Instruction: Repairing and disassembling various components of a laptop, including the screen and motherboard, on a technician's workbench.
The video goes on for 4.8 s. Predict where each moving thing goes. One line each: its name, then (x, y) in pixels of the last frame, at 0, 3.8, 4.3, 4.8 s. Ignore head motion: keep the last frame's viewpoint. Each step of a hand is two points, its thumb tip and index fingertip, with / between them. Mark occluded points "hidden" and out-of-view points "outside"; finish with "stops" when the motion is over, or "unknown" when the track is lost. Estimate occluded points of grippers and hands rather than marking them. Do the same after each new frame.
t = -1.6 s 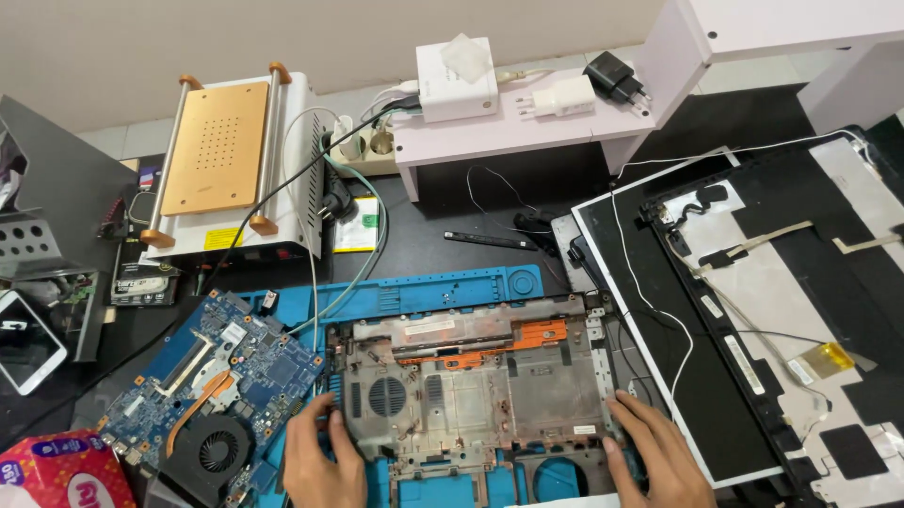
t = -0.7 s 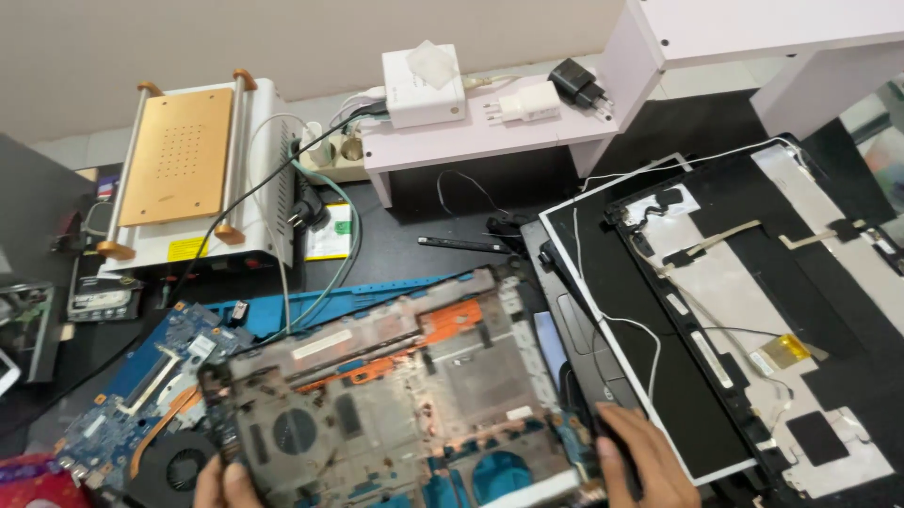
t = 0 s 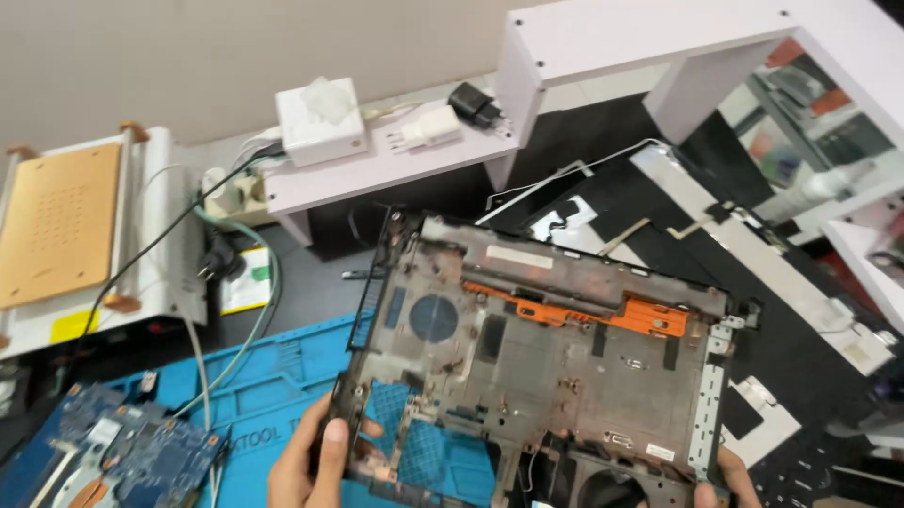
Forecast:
laptop bottom case with orange strip: (544, 374) hidden (687, 289) (443, 278)
left hand: (338, 420)/(351, 390) (244, 505)/(235, 498) (272, 478)/(264, 480) (278, 485)/(264, 489)

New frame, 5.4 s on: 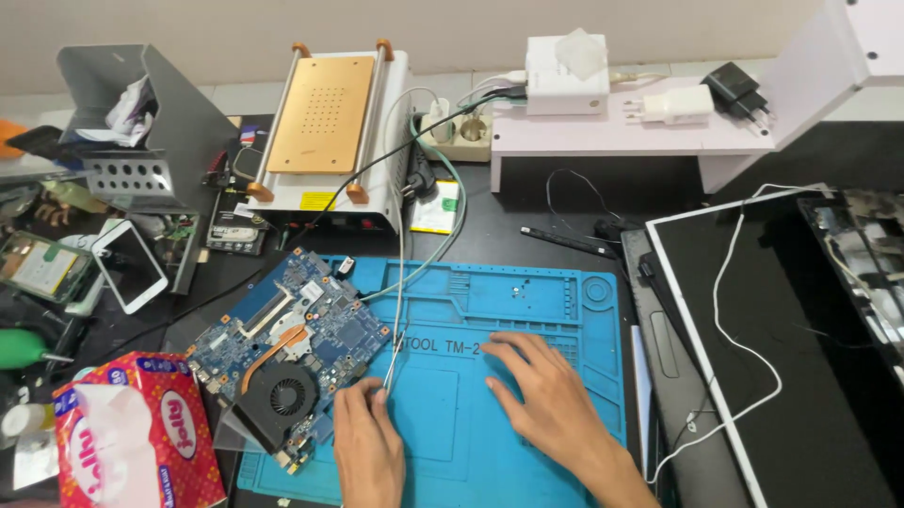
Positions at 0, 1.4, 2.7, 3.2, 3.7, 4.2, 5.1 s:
blue motherboard with cooling fan: (287, 350) (298, 347) (544, 343) (559, 334) stops
black-handled screwdriver: (391, 370) (391, 370) (391, 370) (420, 296) (451, 278) (468, 263) (506, 361)
left hand: (380, 395)/(372, 384) (331, 414)/(279, 375) (515, 441)/(516, 361) (416, 311)/(404, 305) (436, 290)/(430, 285) (457, 289)/(442, 289) (477, 382)/(459, 382)
right hand: (493, 384)/(488, 349) (499, 372)/(495, 359) (593, 315)/(613, 284) (551, 353)/(568, 297) (504, 434)/(503, 364) (547, 402)/(540, 343) (541, 397)/(539, 352)

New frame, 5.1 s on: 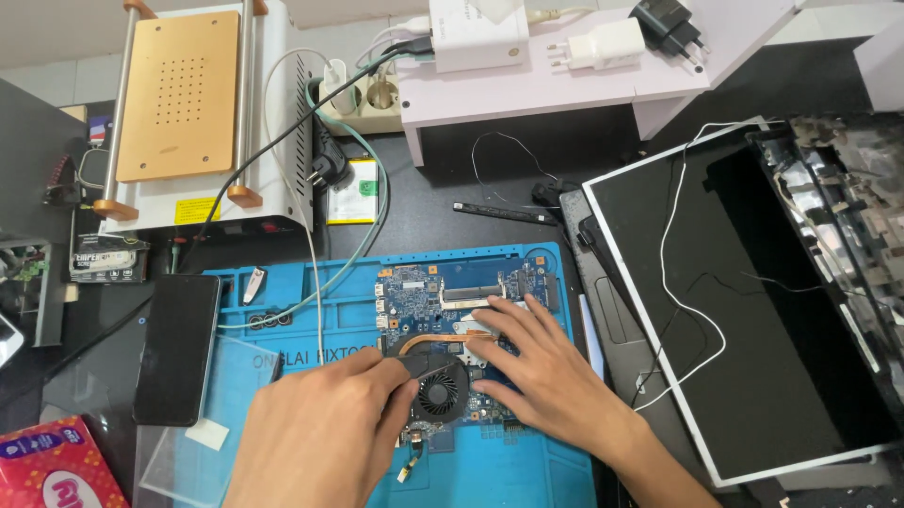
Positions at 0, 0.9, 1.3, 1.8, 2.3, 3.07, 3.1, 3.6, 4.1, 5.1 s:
left hand: (407, 393)/(389, 396) (459, 397)/(470, 382) (433, 439)/(450, 412) (447, 421)/(451, 408) (442, 413)/(445, 403) (428, 419)/(442, 376) (427, 419)/(443, 372) (428, 426)/(438, 388) (444, 412)/(452, 368) (433, 416)/(441, 378)
right hand: (479, 388)/(469, 342) (486, 397)/(466, 353) (489, 400)/(471, 355) (487, 404)/(475, 348) (480, 408)/(475, 353) (490, 399)/(470, 351) (490, 397)/(470, 352) (491, 396)/(471, 349) (487, 398)/(470, 351) (482, 399)/(473, 360)

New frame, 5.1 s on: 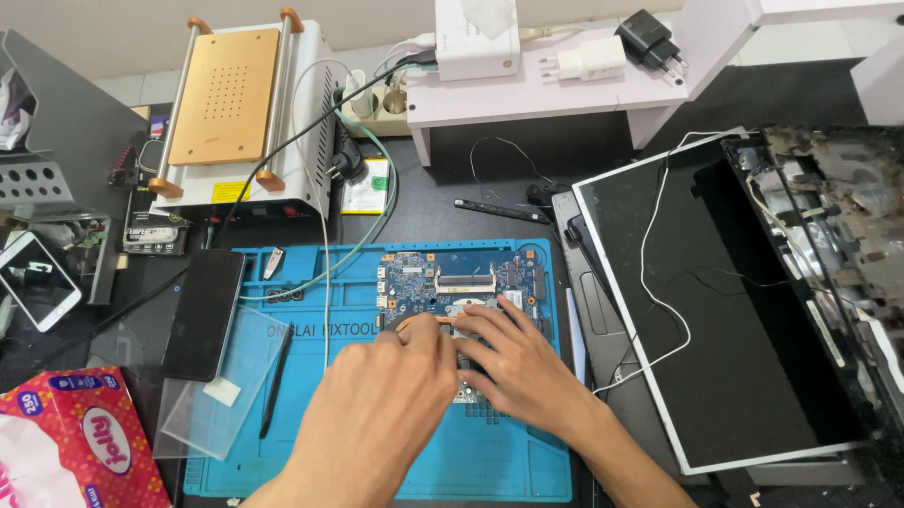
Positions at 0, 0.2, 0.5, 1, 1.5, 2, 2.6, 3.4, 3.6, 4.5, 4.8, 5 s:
black-handled screwdriver: hidden hidden (361, 356) (354, 366) (362, 377) (378, 394) hidden hidden hidden hidden hidden hidden
left hand: (408, 381)/(418, 347) (364, 390)/(374, 356) (342, 382)/(329, 366) (320, 387)/(310, 370) (339, 395)/(331, 372) (364, 415)/(340, 407) (350, 427)/(366, 410) (421, 448)/(412, 432) (419, 439)/(409, 431) (422, 422)/(411, 407) (403, 440)/(407, 410) (432, 436)/(426, 412)
right hand: (464, 379)/(457, 342) (465, 362)/(458, 330) (462, 361)/(460, 341) (460, 367)/(457, 357) (454, 373)/(448, 360) (453, 393)/(441, 358) (443, 405)/(426, 333) (451, 404)/(427, 336) (454, 404)/(428, 336) (453, 392)/(430, 333) stops

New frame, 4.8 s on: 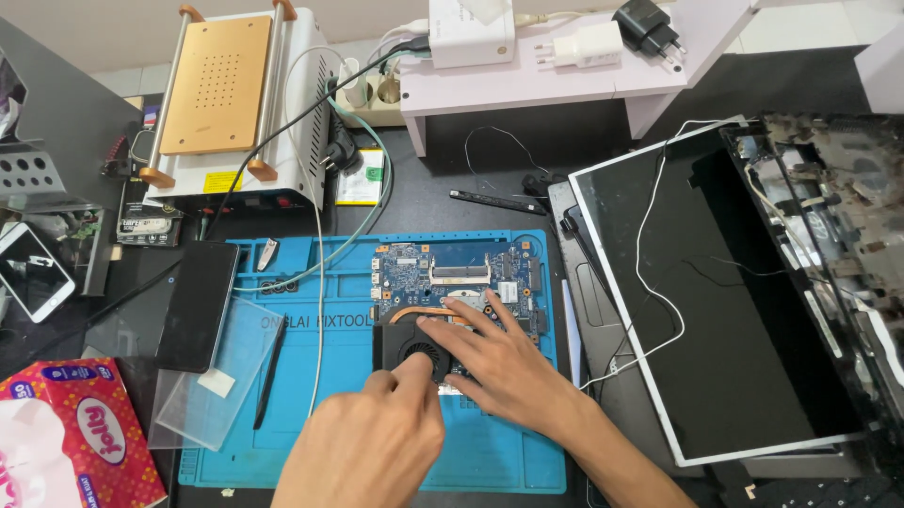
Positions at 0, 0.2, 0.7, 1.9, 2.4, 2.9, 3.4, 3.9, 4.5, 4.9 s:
black-handled screwdriver: hidden hidden hidden hidden hidden (338, 379) (282, 293) (334, 321) (322, 309) (321, 287)
left hand: (397, 431)/(401, 401) (425, 427)/(419, 403) (399, 427)/(392, 409) (408, 388)/(405, 356) (431, 405)/(416, 387) (358, 433)/(344, 426) (314, 355)/(315, 329) (365, 374)/(371, 350) (360, 355)/(359, 354) (353, 345)/(356, 343)
right hand: (448, 386)/(425, 324) (448, 382)/(425, 323) (446, 385)/(423, 326) (443, 394)/(427, 339) (443, 394)/(425, 353) (434, 394)/(440, 379) (437, 391)/(442, 383) (452, 356)/(445, 341) (487, 351)/(493, 303) (487, 350)/(514, 300)

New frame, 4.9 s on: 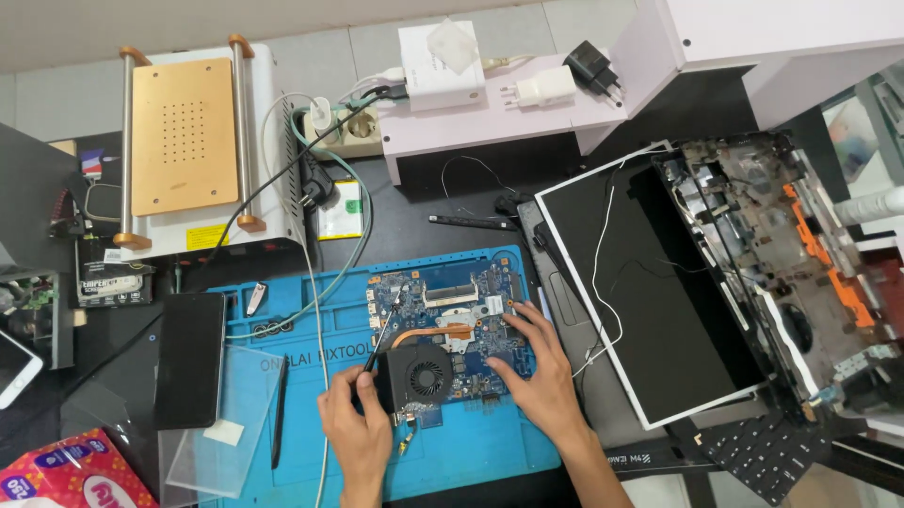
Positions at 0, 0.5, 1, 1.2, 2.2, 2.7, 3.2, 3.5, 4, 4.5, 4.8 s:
blue motherboard with cooling fan: (444, 336) (444, 336) (444, 336) (444, 336) (453, 339) (457, 344) (450, 353) (462, 344) stops
black-handled screwdriver: (374, 353) (377, 353) (349, 378) stops
left hand: (365, 377)/(366, 374) (371, 375)/(368, 372) (351, 407)/(343, 410) (364, 404)/(346, 404) (435, 379)/(388, 350) (432, 386)/(392, 356) (388, 390)/(365, 367) (457, 417)/(416, 361) (462, 425)/(429, 360) stops
right hand: (489, 366)/(507, 320) (494, 365)/(507, 322) (500, 365)/(508, 330) (501, 364)/(509, 328) (510, 361)/(510, 326) (526, 352)/(537, 314) (525, 359)/(528, 306) (523, 356)/(533, 300) stops

